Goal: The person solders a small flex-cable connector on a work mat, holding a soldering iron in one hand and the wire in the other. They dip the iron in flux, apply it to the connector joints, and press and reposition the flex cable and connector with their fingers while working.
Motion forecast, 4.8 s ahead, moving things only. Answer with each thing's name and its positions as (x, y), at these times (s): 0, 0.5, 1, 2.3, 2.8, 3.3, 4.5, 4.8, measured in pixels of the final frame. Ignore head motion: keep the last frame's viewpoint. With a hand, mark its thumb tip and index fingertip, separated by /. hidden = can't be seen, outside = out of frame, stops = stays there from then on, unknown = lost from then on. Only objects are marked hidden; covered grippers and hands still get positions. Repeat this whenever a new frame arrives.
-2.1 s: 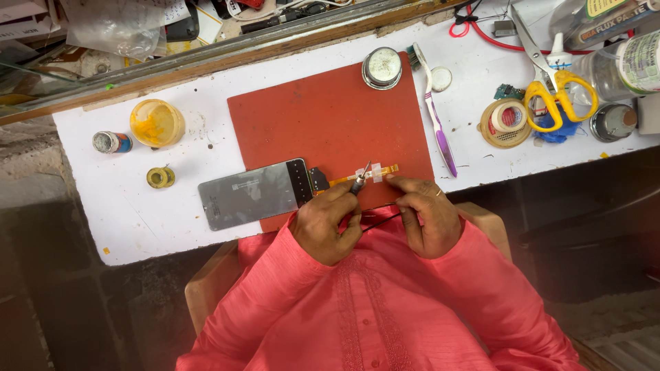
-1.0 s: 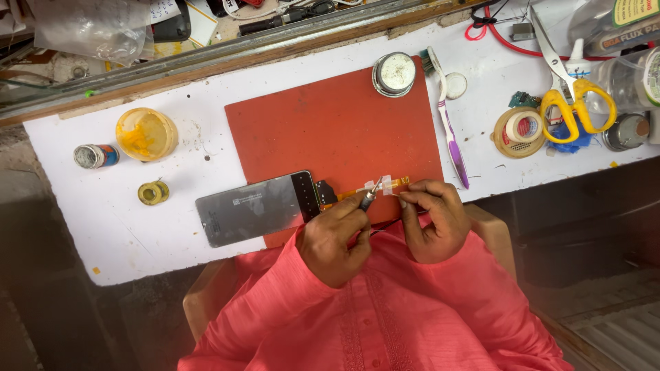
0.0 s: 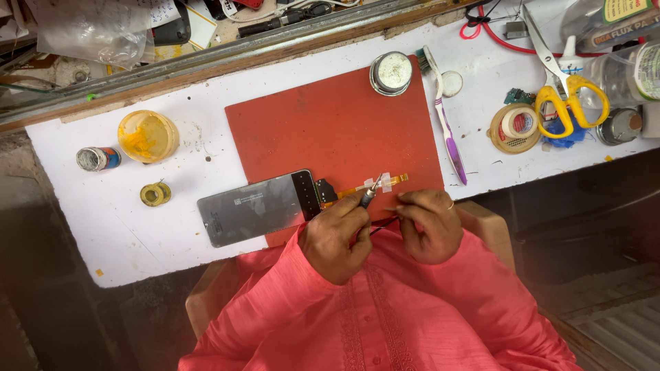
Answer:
soldering iron with dark handle: (366, 199) (367, 199) (366, 198) (367, 200) (367, 200) (356, 216) (321, 244) (324, 247)
small thin metal blade: hidden hidden (397, 171) (410, 174) (409, 167) (410, 177) (192, 152) (205, 152)
left hand: (362, 230)/(361, 227) (364, 230)/(363, 227) (365, 231)/(361, 228) (364, 232)/(362, 229) (365, 232)/(363, 227) (362, 240)/(359, 240) (337, 265)/(334, 262) (339, 264)/(335, 264)
right hand: (402, 208)/(401, 207) (417, 188)/(405, 180) (389, 189)/(391, 176) (391, 182)/(401, 171) (413, 181)/(408, 173) (412, 181)/(426, 178) (220, 163)/(216, 152) (213, 155)/(211, 153)

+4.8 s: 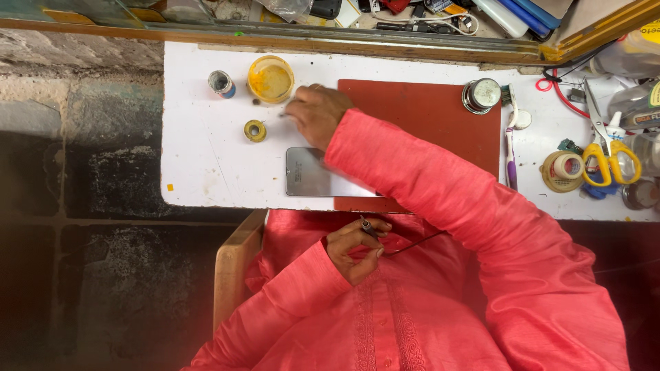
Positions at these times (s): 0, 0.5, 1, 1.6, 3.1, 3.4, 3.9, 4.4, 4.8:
soldering iron with dark handle: (369, 229) (369, 228) (371, 229) (370, 230) (375, 230) (374, 230) (381, 232) (378, 234) (383, 230)
small thin metal blade: (285, 114) (295, 123) (291, 117) (336, 94) hidden (279, 73) (365, 106) (453, 185) (450, 192)
left hand: (378, 249)/(376, 247) (376, 250)/(375, 247) (378, 250)/(376, 247) (378, 250)/(375, 247) (381, 253)/(378, 250) (380, 252)/(379, 249) (387, 254)/(387, 250) (385, 253)/(386, 250) (391, 249)/(392, 246)
right hand: (291, 119)/(288, 118) (297, 110)/(301, 113) (302, 109)/(288, 110) (348, 102)/(332, 96) (247, 63)/(245, 58) (277, 68)/(279, 62) (382, 107)/(375, 100) (456, 188)/(463, 182) (455, 201)/(460, 195)

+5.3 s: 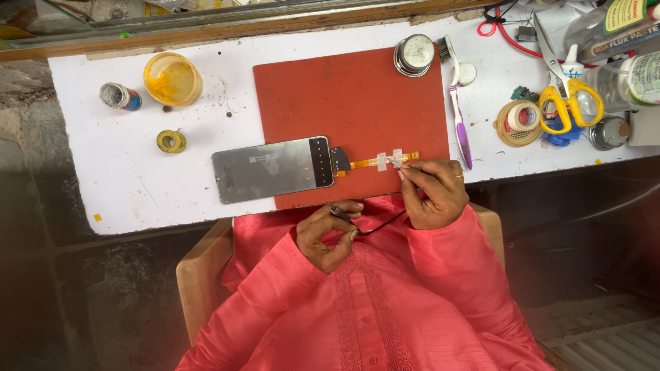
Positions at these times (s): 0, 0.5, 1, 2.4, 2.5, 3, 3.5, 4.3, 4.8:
small thin metal blade: (397, 165) (398, 164) (398, 163) (295, 74) (287, 67) (283, 72) (317, 86) (400, 164) (400, 166)
right hand: (405, 172)/(403, 168) (407, 173)/(406, 169) (407, 170)/(406, 166) (308, 83)/(310, 75) (296, 69)/(297, 63) (288, 75)/(287, 70) (327, 91)/(326, 85) (408, 173)/(410, 168) (410, 176)/(408, 172)

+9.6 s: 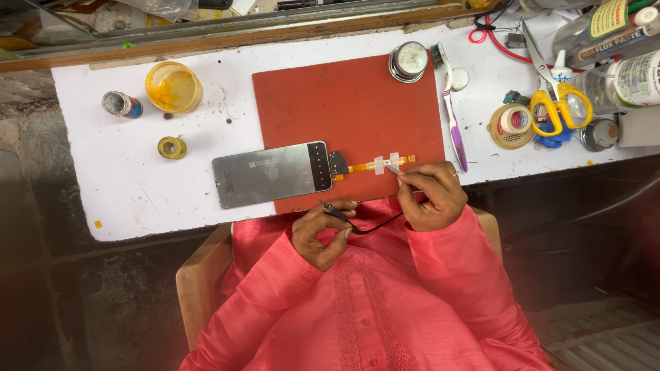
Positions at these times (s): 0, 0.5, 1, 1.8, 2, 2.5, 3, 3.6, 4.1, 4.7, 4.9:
soldering iron with dark handle: (336, 213) (335, 213) (336, 212) (339, 208) (354, 190) (408, 234) (469, 223) (426, 226) (420, 221) (414, 219) (415, 219)
small thin metal blade: (394, 170) (396, 168) (399, 173) (477, 114) stops
short piece of thin wire: hidden hidden hidden hidden hidden (397, 245) (383, 177) (375, 169) hidden hidden hidden
left hand: (343, 230)/(344, 227) (344, 229)/(344, 227) (344, 228)/(343, 226) (349, 225)/(349, 223) (364, 211)/(361, 209) (405, 246)/(410, 245) (370, 180)/(370, 176) (365, 176)/(366, 173) stops
right hand: (406, 179)/(403, 175) (406, 175)/(404, 170) (407, 183)/(406, 179) (477, 155)/(486, 156) (365, 334)/(367, 329) (441, 277)/(432, 224) (470, 230)/(475, 219) (416, 220)/(428, 211) (407, 215)/(420, 207) stops

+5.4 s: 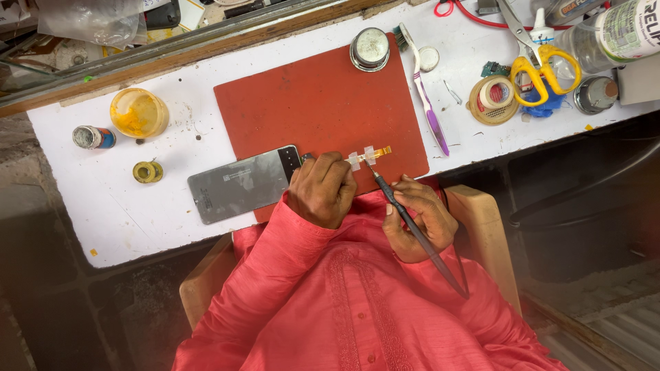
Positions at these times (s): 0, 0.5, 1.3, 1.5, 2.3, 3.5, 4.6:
soldering iron with dark handle: (399, 209) (399, 208) (430, 187) (430, 187) (379, 138) (457, 155) (389, 166)
small yellow solder wire spool: (146, 172) (146, 172) (146, 172) (146, 172) (146, 172) (154, 159) (290, 182)
short piece of thin wire: hidden hidden hidden hidden (300, 212) hidden (328, 200)
left hand: (346, 172)/(346, 169) (346, 171)/(346, 168) (344, 171)/(342, 167) (345, 170)/(344, 166) (293, 216)/(288, 215) (172, 174)/(167, 169) (310, 201)/(308, 194)
right hand: (389, 203)/(398, 193) (390, 201)/(398, 192) (444, 183)/(433, 186) (444, 183)/(432, 185) (344, 120)/(347, 103) (431, 144)/(436, 134) (404, 160)/(385, 153)

